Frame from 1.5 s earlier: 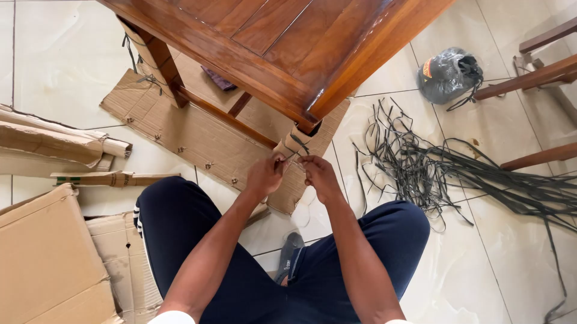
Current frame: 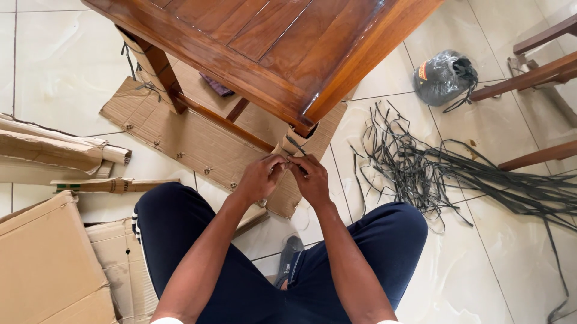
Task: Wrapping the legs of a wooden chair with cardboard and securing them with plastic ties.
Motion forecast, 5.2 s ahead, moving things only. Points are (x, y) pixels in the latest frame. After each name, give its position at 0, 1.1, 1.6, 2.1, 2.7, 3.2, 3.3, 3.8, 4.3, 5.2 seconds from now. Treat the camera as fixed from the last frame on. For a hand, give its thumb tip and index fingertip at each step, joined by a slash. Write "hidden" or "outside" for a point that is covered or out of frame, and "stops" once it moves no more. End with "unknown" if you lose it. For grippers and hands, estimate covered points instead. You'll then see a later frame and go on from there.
left hand: (282, 168)/(284, 165) (283, 154)/(285, 158) (280, 153)/(284, 159) (282, 154)/(286, 161) (281, 153)/(287, 161) (277, 157)/(279, 162) (277, 158)/(278, 159) (282, 162)/(283, 159) (281, 155)/(278, 157) (282, 154)/(281, 154)
right hand: (291, 164)/(289, 157) (289, 165)/(289, 160) (289, 162)/(295, 162) (291, 161)/(292, 159) (290, 163)/(290, 157) (290, 166)/(286, 161) (289, 166)/(287, 162) (288, 168)/(285, 161) (290, 165)/(292, 164) (290, 173)/(291, 172)

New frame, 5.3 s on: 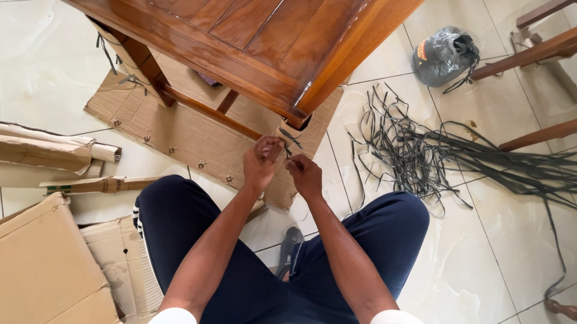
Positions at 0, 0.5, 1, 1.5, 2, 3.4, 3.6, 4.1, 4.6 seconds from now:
black plastic tie: (287, 149) (287, 149) (293, 137) stops
black plastic tie: hidden hidden hidden (378, 165) (378, 158) (284, 172) (278, 159) (277, 162) (286, 166)
left hand: (281, 144)/(280, 143) (279, 149)/(276, 147) (284, 169)/(281, 165) (288, 178)/(286, 174) (283, 180)/(281, 175) (284, 162)/(278, 171) (278, 153)/(274, 163) (274, 149)/(275, 159) (279, 151)/(283, 163)
right hand: (289, 162)/(290, 162) (287, 169)/(288, 167) (309, 178)/(311, 177) (357, 173)/(369, 166) (368, 170)/(372, 160) (290, 193)/(288, 186) (306, 188)/(309, 192) (336, 179)/(345, 174) (292, 178)/(289, 172)

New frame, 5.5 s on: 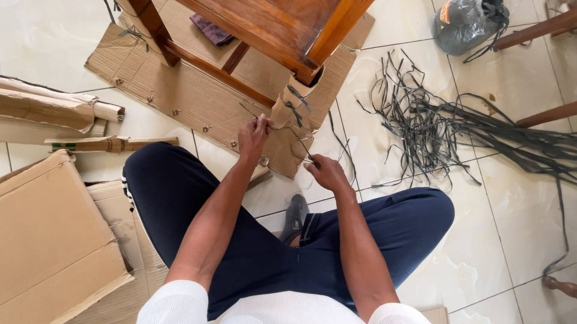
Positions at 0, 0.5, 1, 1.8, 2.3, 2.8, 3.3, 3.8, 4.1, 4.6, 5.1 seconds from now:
black plastic tie: (288, 129) (292, 144) (293, 137) (233, 124) (213, 125) (223, 124) (237, 138) (227, 130) (248, 130) (287, 144) (308, 126)
left hand: (264, 115)/(272, 124) (281, 125)/(286, 137) (267, 117)/(277, 128) (202, 95)/(216, 90) (158, 87)/(171, 77) (188, 88)/(201, 80) (185, 93)/(199, 82) (186, 98)/(200, 86) (227, 101)/(242, 97) (277, 121)/(288, 130) (270, 116)/(281, 119)
right hand: (306, 164)/(309, 161) (296, 152)/(299, 142) (311, 142)/(307, 146) (317, 206)/(316, 203) (320, 210)/(321, 207) (278, 184)/(281, 168) (271, 191)/(280, 200) (286, 207)/(287, 199) (291, 169)/(294, 158) (300, 149)/(291, 157) (337, 134)/(335, 136)

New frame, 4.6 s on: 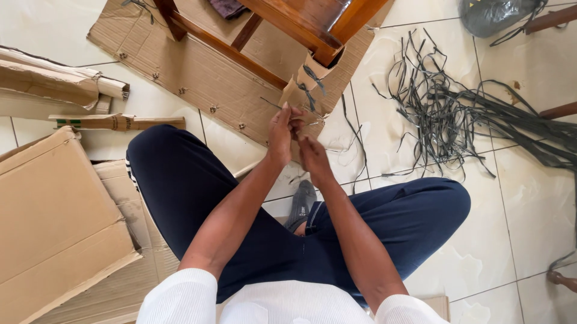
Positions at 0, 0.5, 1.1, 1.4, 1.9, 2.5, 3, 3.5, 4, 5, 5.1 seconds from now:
black plastic tie: (294, 131) (317, 113) (335, 104) (298, 78) (293, 89) (291, 101) (296, 113) (281, 96) (283, 95) (287, 93) (287, 90)
left hand: (285, 106)/(296, 116) (277, 99)/(288, 103) (287, 97)/(291, 87) (286, 97)/(287, 85) (285, 97)/(284, 94) (286, 102)/(285, 105) (287, 104)/(287, 107) (283, 103)/(285, 104) (291, 113)/(285, 105) (284, 106)/(278, 106) (285, 106)/(279, 107)
right hand: (306, 136)/(296, 144) (346, 123)/(344, 124) (344, 85)/(340, 88) (321, 80)/(321, 78) (322, 76)/(315, 79) (322, 103)/(325, 109) (296, 131)/(297, 131) (268, 110)/(270, 106) (257, 77)/(262, 77) (318, 92)/(316, 94) (316, 90)/(313, 88)

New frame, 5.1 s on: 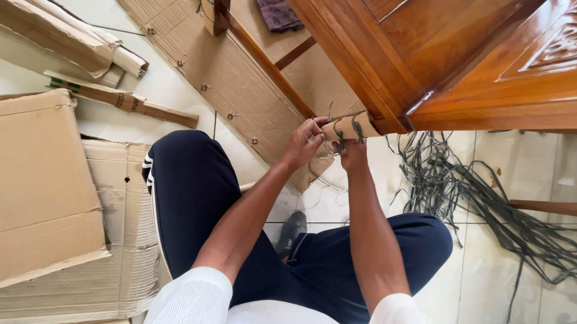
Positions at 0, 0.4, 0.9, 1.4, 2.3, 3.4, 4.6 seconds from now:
black plastic tie: (326, 119) (330, 118) (326, 124) (336, 117) (328, 131) (326, 135) (322, 138)
right hand: (352, 127)/(349, 123) (347, 123)/(341, 119) (362, 116)/(353, 113) (369, 118)/(357, 111) (347, 137)/(346, 139) (355, 147)/(347, 143) (331, 159)/(325, 153)

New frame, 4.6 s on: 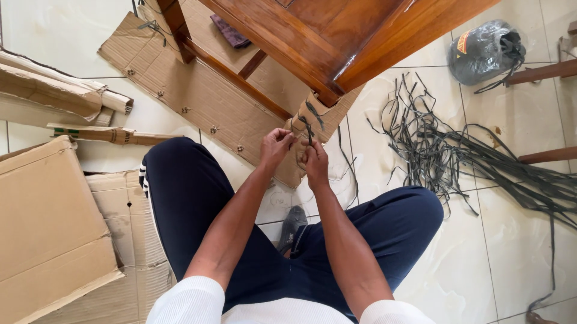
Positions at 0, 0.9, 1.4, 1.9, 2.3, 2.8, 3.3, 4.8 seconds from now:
right hand: (309, 148)/(302, 144) (296, 144)/(299, 143) (303, 141)/(305, 135) (303, 141)/(301, 133) (304, 135)/(305, 133) (300, 135)/(306, 131) (299, 136)/(299, 133) (299, 132)/(304, 130)

